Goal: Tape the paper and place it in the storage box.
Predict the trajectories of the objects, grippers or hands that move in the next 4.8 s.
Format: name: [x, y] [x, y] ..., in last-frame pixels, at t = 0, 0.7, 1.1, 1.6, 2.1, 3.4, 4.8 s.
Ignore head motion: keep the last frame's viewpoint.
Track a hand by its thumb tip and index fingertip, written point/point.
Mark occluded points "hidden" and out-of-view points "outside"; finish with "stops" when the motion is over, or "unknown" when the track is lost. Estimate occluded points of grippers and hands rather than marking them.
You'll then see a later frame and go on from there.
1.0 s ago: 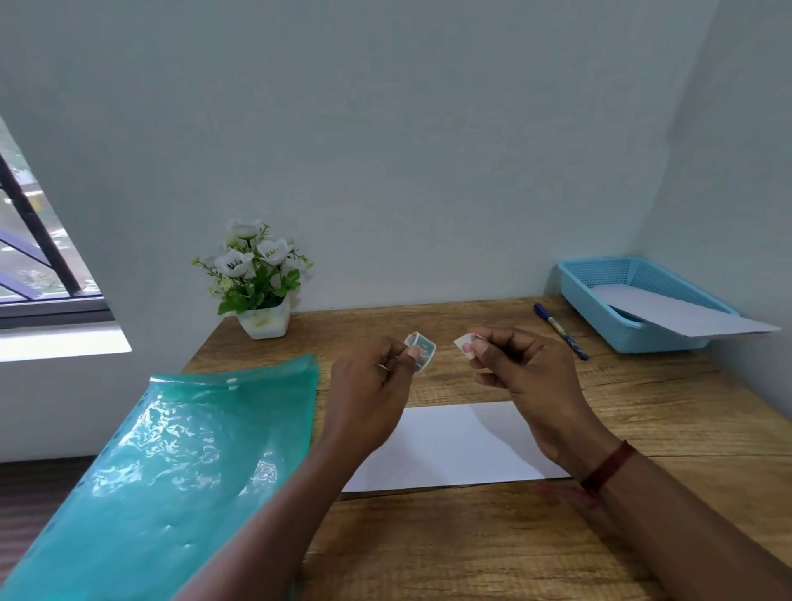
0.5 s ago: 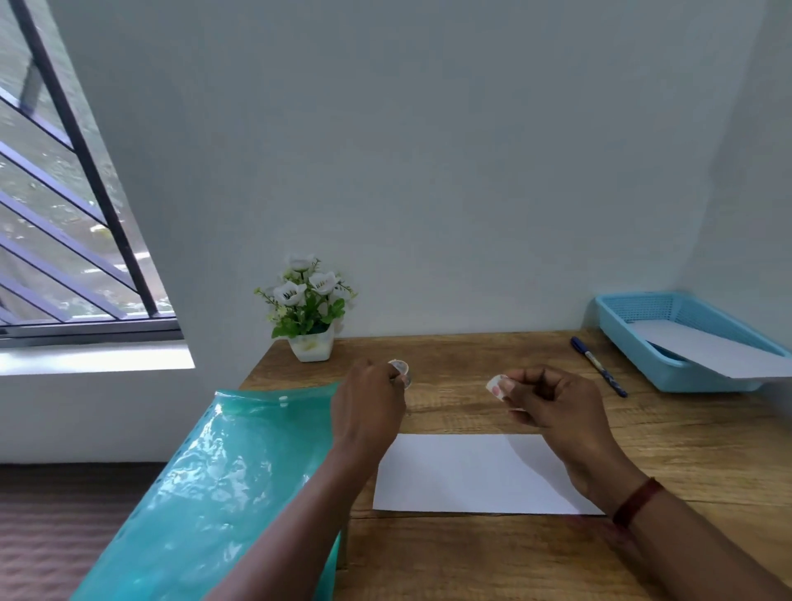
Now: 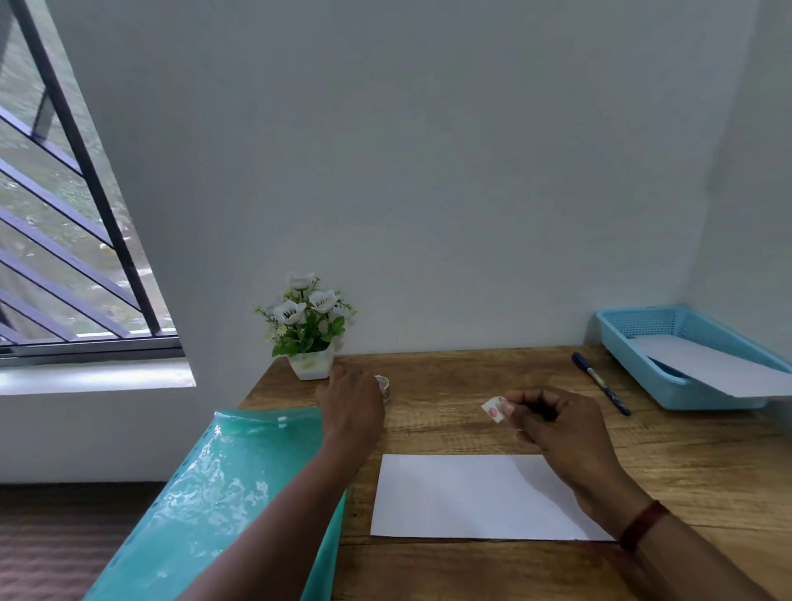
small white and red sticker: [495, 409] [539, 409] [608, 453] [598, 470] [601, 471] [598, 473] [592, 469]
left hand: [370, 386]/[369, 387] [526, 438]/[526, 419] [583, 461]/[579, 436] [594, 484]/[587, 457] [593, 481]/[590, 445] [590, 486]/[596, 451] [586, 482]/[566, 442]
right hand: [504, 406]/[503, 394] [547, 404]/[541, 399] [604, 445]/[597, 442] [594, 458]/[586, 454] [593, 460]/[586, 457] [585, 466]/[580, 454] [587, 484]/[575, 438]

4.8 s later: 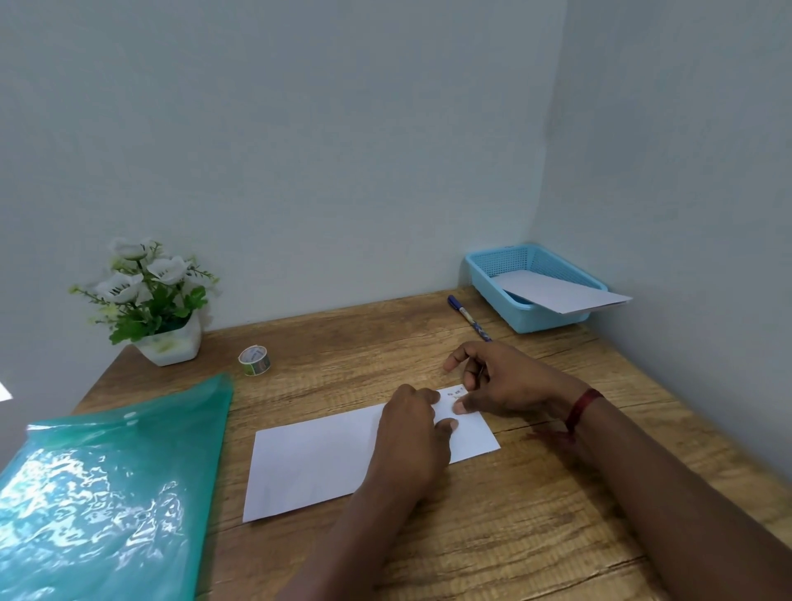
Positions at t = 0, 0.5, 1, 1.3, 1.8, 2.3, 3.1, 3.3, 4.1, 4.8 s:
small white and red sticker: [457, 397] [459, 397] [459, 397] [459, 397] [459, 397] [431, 388] [455, 292] [502, 228] hidden hidden
white paper envelope: [366, 450] [366, 450] [366, 450] [366, 450] [378, 447] [371, 471] [439, 411] [514, 355] [581, 287] [556, 281]
left hand: [453, 409]/[437, 378] [453, 410]/[438, 379] [452, 411]/[435, 381] [419, 374]/[414, 358] [317, 498]/[313, 412] [297, 479]/[293, 473] [376, 447]/[378, 454] [461, 397]/[460, 403] [587, 303]/[571, 293] [566, 297]/[548, 290]
right hand: [455, 410]/[445, 372] [456, 390]/[455, 367] [461, 406]/[456, 373] [467, 390]/[457, 376] [341, 527]/[363, 444] [343, 598]/[362, 469] [473, 522]/[464, 519] [563, 455]/[562, 430] [644, 270]/[647, 267] [603, 267]/[611, 267]

